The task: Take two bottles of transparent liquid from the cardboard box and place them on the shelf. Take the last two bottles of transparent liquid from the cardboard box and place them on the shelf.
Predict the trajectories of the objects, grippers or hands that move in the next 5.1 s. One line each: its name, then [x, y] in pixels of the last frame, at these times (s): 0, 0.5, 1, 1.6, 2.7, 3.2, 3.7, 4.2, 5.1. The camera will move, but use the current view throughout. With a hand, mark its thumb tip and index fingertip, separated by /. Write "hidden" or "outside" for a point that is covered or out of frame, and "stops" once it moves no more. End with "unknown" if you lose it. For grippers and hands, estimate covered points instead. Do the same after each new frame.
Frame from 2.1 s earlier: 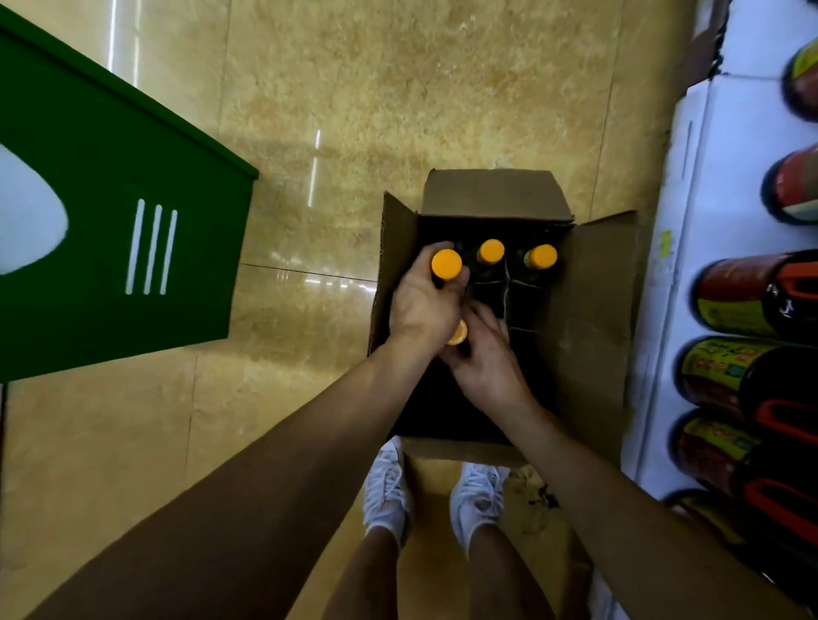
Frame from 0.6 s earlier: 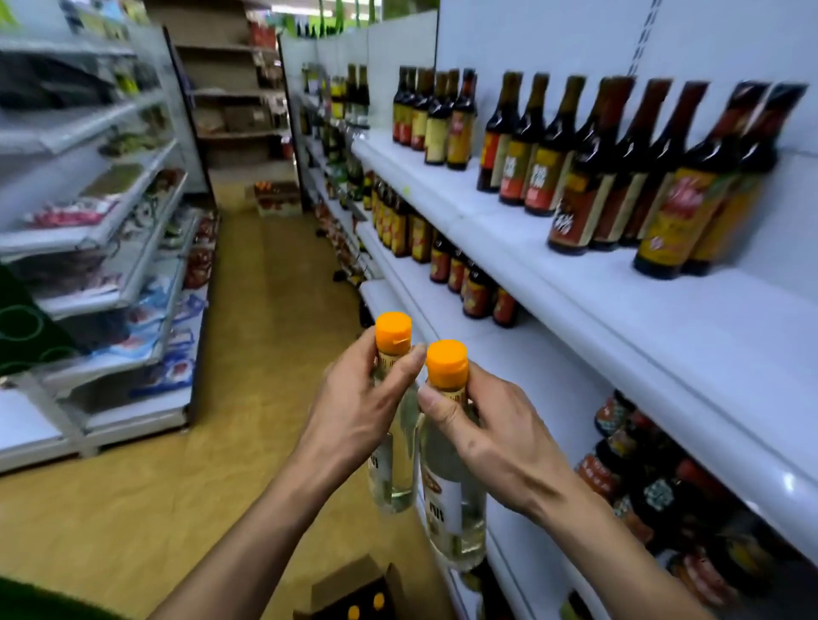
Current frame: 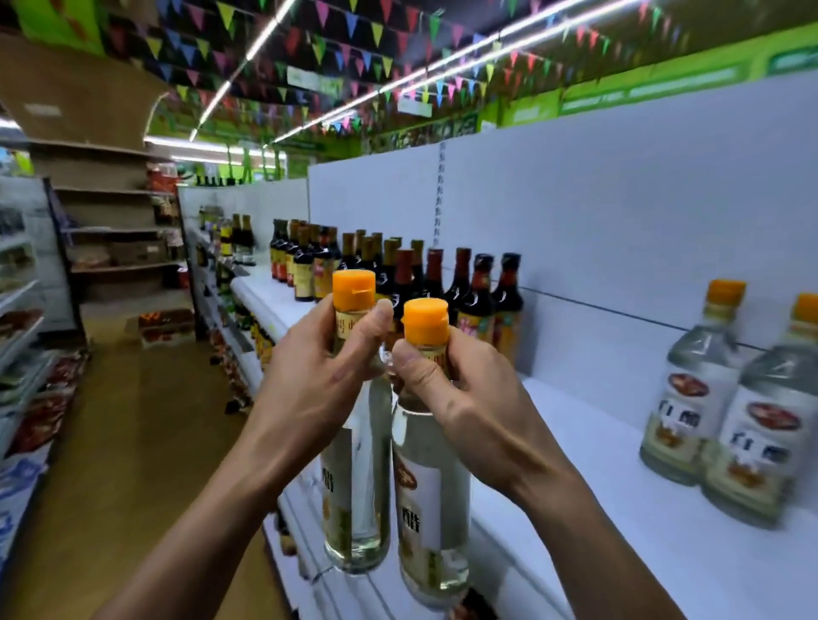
clear vinegar bottle with orange cap: [357, 435] [524, 373] [624, 390] [641, 398] [659, 406] [668, 396] [674, 395] [674, 392] [691, 370]
clear vinegar bottle with orange cap: [431, 467] [607, 409] [703, 432] [723, 442] [753, 448] [758, 434] [762, 433] [759, 427] [759, 422]
left hand: [388, 311]/[391, 326] [556, 251]/[546, 283] [704, 299]/[678, 324] [718, 330]/[693, 338] [696, 472]/[659, 415] [704, 455]/[663, 380] [702, 453]/[671, 402] [697, 458]/[667, 392] [559, 370]/[521, 312]
right hand: [393, 340]/[399, 371] [569, 264]/[550, 301] [697, 316]/[681, 339] [754, 334]/[727, 351] [709, 486]/[777, 450] [695, 462]/[805, 432] [708, 465]/[780, 447] [700, 457]/[775, 443] [579, 388]/[631, 328]

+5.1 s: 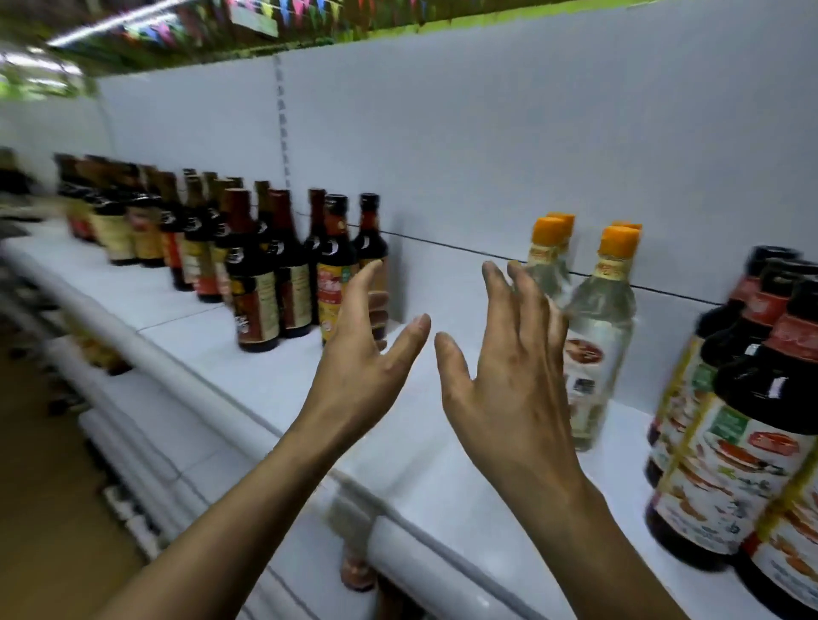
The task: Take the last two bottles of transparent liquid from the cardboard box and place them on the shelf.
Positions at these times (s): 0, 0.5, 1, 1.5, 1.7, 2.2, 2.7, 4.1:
left hand: [425, 315]/[382, 255] [55, 471]/outside outside outside outside outside outside outside
right hand: [444, 332]/[490, 263] [90, 496]/[108, 419] outside outside outside outside outside outside

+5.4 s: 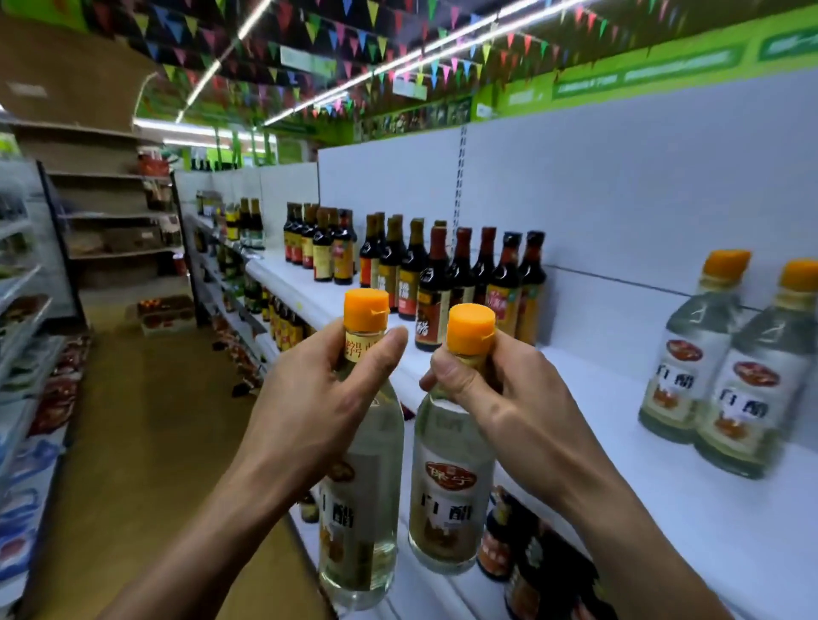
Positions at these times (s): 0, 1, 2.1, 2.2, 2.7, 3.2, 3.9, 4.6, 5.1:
clear vinegar bottle with orange cap: [362, 460] [667, 377] [654, 362] [653, 360] [656, 373] [664, 368] [671, 371] stops
clear vinegar bottle with orange cap: [455, 450] [800, 409] [735, 399] [734, 398] [758, 426] [746, 408] stops
left hand: [401, 337]/[396, 369] [746, 243]/[698, 290] [696, 303]/[686, 312] [696, 336]/[676, 307] [676, 418]/[633, 339] [687, 411]/[662, 351] [691, 417]/[668, 360] [625, 314]/[648, 323] [658, 352]/[699, 389]
right hand: [432, 353]/[432, 374] [797, 280]/[771, 312] [734, 331]/[755, 320] [718, 352]/[782, 333] [687, 431]/[797, 406] [684, 410]/[798, 388] [688, 410]/[784, 387] [815, 377]/outside [801, 398]/[726, 397]

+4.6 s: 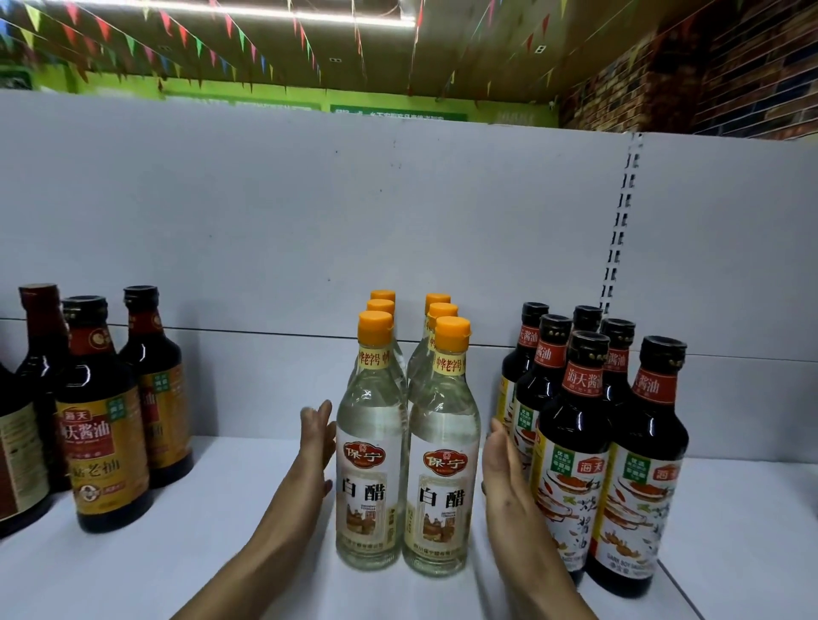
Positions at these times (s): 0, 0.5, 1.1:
left hand: [306, 392]/[332, 383] [351, 417]/[399, 449] [354, 419]/[400, 450]
right hand: [497, 430]/[494, 401] [467, 422]/[420, 445] [472, 419]/[418, 439]

